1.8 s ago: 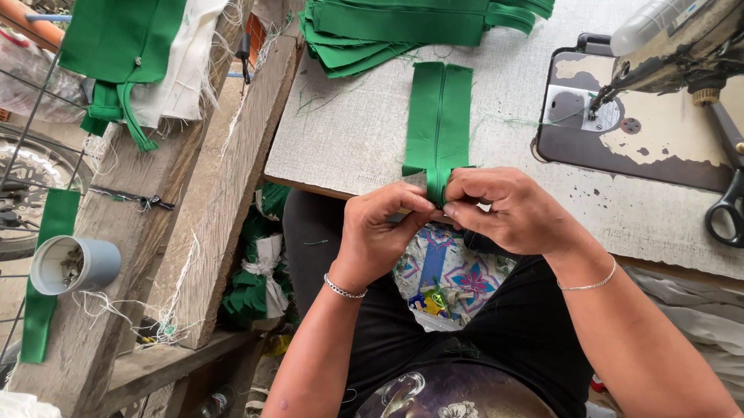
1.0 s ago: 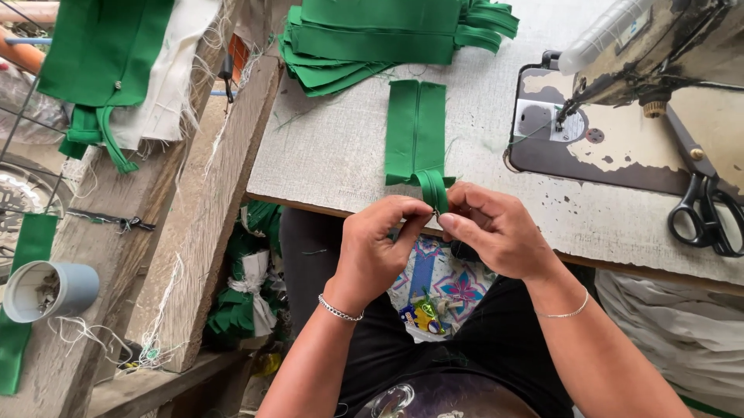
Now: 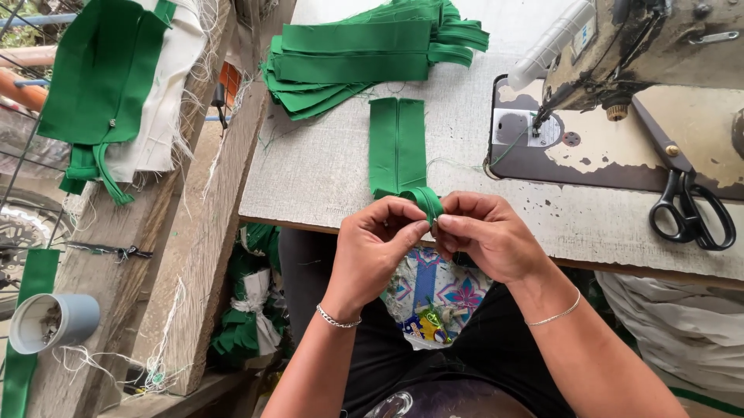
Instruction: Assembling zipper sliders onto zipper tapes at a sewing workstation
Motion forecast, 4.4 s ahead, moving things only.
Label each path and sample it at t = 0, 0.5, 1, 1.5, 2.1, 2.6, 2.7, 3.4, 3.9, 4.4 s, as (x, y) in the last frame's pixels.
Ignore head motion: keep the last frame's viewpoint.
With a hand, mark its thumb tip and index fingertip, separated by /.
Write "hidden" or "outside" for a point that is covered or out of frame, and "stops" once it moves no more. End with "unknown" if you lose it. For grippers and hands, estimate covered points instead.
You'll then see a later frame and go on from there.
green fabric zipper panel: (398, 151) (396, 150) (397, 149) (399, 149) (431, 152) (445, 147) (445, 146) (465, 151) (472, 150) (475, 151)
left hand: (428, 227)/(425, 219) (424, 215)/(397, 217) (425, 214)/(392, 230) (436, 215)/(438, 213) (561, 157)/(564, 147) (568, 127)/(545, 123) (568, 124)/(546, 121) (567, 126)/(553, 125) (572, 133)/(562, 135) (564, 152)/(546, 152)
right hand: (445, 221)/(438, 227) (440, 217)/(435, 223) (436, 213)/(434, 220) (446, 210)/(444, 223) (562, 161)/(553, 170) (577, 131)/(570, 136) (580, 128)/(574, 133) (592, 131)/(587, 140) (591, 129)/(588, 140) (585, 152)/(579, 162)

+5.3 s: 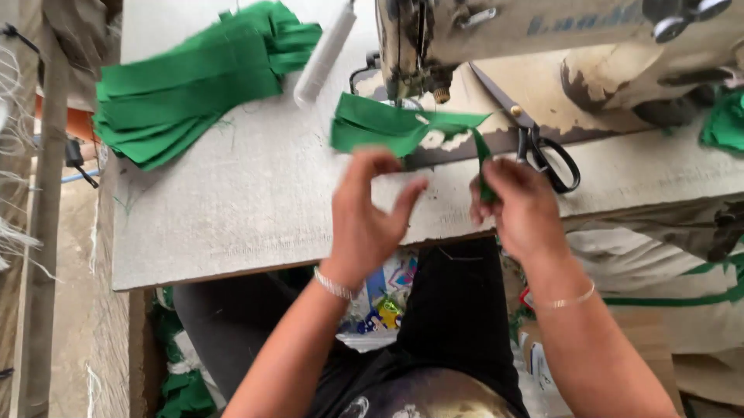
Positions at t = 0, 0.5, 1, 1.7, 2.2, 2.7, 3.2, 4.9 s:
green fabric zipper panel: (395, 128) (376, 192) (354, 208) (262, 212) (250, 216) (254, 212) (257, 249) (316, 250)
small metal zipper slider: (422, 118) (400, 197) (382, 216) (272, 238) (258, 237) (266, 231) (257, 264) (290, 281)
left hand: (431, 191)/(407, 176) (412, 263)/(390, 200) (384, 264)/(362, 209) (273, 229)/(271, 224) (203, 229)/(209, 223) (285, 282)/(286, 284) (241, 300)/(249, 311) (207, 372)/(217, 368)
right hand: (483, 174)/(482, 196) (484, 224)/(524, 229) (394, 290)/(396, 236) (393, 218)/(398, 174) (351, 248)/(350, 211) (285, 261)/(259, 240) (266, 291)/(243, 240) (363, 151)/(371, 138)

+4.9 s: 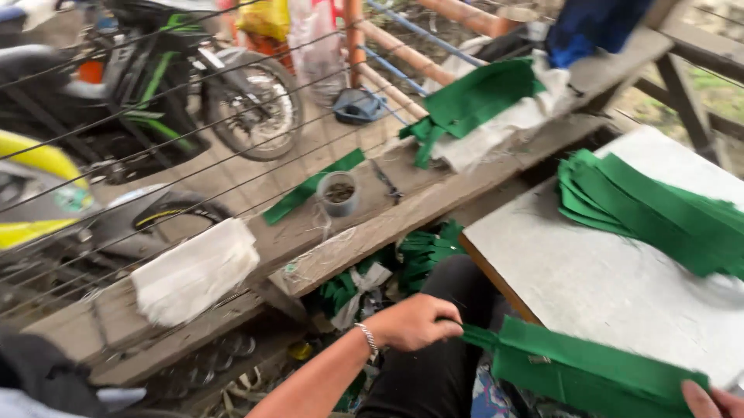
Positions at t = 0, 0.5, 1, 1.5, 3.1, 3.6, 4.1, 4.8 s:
green fabric zipper panel: (593, 377) (526, 393) (416, 352) (472, 236) hidden hidden hidden hidden
small metal zipper slider: (538, 360) (506, 373) hidden hidden hidden hidden hidden hidden
green fabric zipper panel: (663, 215) (663, 215) (663, 215) (663, 215) (676, 202) (678, 221) (680, 327) (659, 319)
left hand: (461, 332)/(457, 336) (493, 412)/(518, 336) (417, 334)/(425, 326) (465, 239)/(467, 236) unknown
right hand: (699, 376)/(713, 377) outside/(587, 408) outside/(697, 414) outside/(708, 417) (640, 244)/(660, 228) (649, 252)/(679, 236) (644, 351)/(680, 342) outside

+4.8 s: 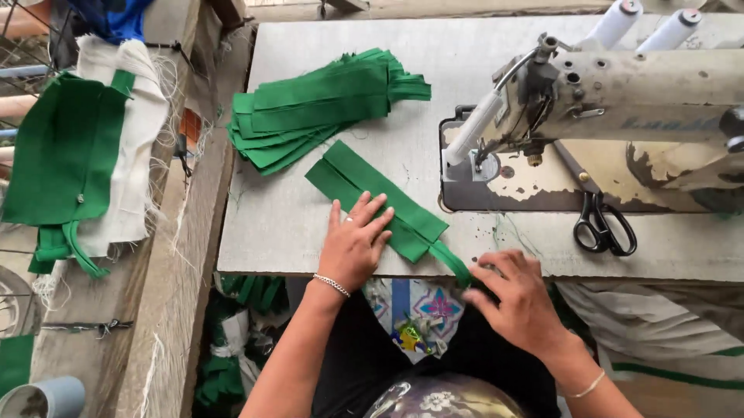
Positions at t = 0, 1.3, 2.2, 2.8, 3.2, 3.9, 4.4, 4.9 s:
green fabric zipper panel: (377, 201) (470, 281) (496, 315) (441, 236) (430, 206) (416, 188) stops
left hand: (391, 235)/(394, 214) (460, 256)/(460, 240) (479, 280)/(485, 278) (437, 231)/(432, 195) (430, 204)/(439, 194) (455, 204)/(469, 187) (453, 209)/(466, 189) (451, 205)/(470, 197)
right hand: (466, 291)/(471, 269) (469, 254)/(460, 256) (481, 276)/(474, 277) (498, 235)/(504, 224) (493, 216)/(489, 196) (479, 218)/(481, 189) (480, 223)/(480, 189) (483, 232)/(482, 194)

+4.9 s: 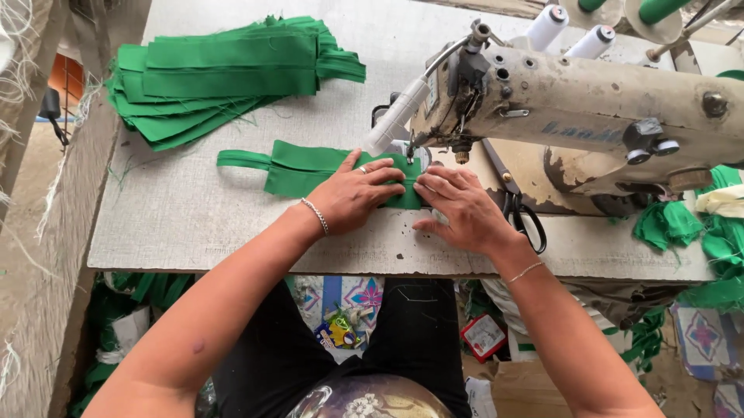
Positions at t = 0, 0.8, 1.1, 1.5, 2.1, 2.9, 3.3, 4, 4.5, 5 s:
green fabric zipper panel: (343, 175) (340, 170) (340, 167) (340, 139) (233, 230) (294, 275) (348, 268) (383, 265) (373, 265) (370, 268)
left hand: (383, 196)/(403, 189) (373, 195)/(404, 191) (371, 189)/(404, 183) (378, 160)/(401, 155) (272, 214)/(289, 183) (299, 215)/(301, 207) (353, 219)/(354, 217) (371, 236)/(366, 244) (374, 219)/(364, 210) (380, 224)/(381, 213)
right hand: (413, 225)/(414, 186) (417, 214)/(414, 187) (420, 205)/(416, 180) (433, 175)/(450, 172) (458, 236)/(467, 216) (311, 217)/(307, 210) (356, 223)/(354, 223) (376, 223)/(375, 224) (383, 229)/(381, 230) (382, 236)/(383, 225)

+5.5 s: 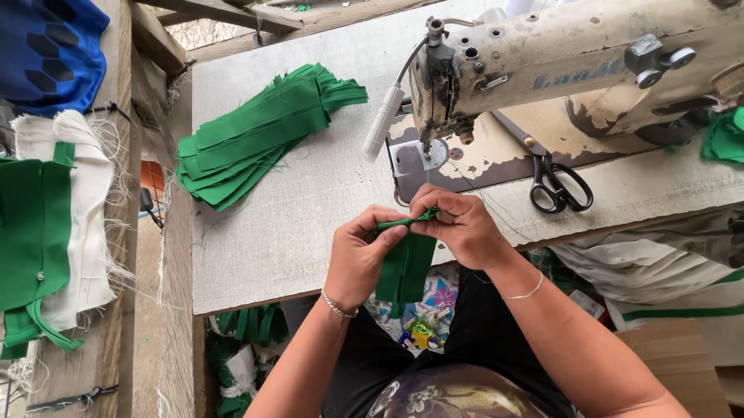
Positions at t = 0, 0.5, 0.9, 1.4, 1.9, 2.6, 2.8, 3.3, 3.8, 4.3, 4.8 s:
green fabric zipper panel: (406, 261) (395, 258) (363, 233) (383, 206) (372, 200) (371, 195) (370, 197) (369, 185) (366, 185) (364, 176) (367, 173)
left hand: (408, 227)/(408, 217) (406, 224)/(396, 201) (393, 201)/(388, 180) (428, 191)/(419, 171) (426, 184)/(421, 166) (422, 196)/(426, 188) (420, 202)/(428, 186) (422, 187)/(427, 167) (421, 188)/(422, 172) (420, 181)/(421, 163) (422, 185)/(426, 174)
right hand: (410, 225)/(412, 222) (413, 217)/(412, 214) (405, 222)/(403, 206) (442, 188)/(434, 185) (435, 196)/(432, 190) (436, 197)/(429, 184) (437, 195)/(429, 179) (437, 180)/(429, 163) (442, 180)/(432, 168) (443, 174)/(428, 165) (449, 166)/(445, 163)

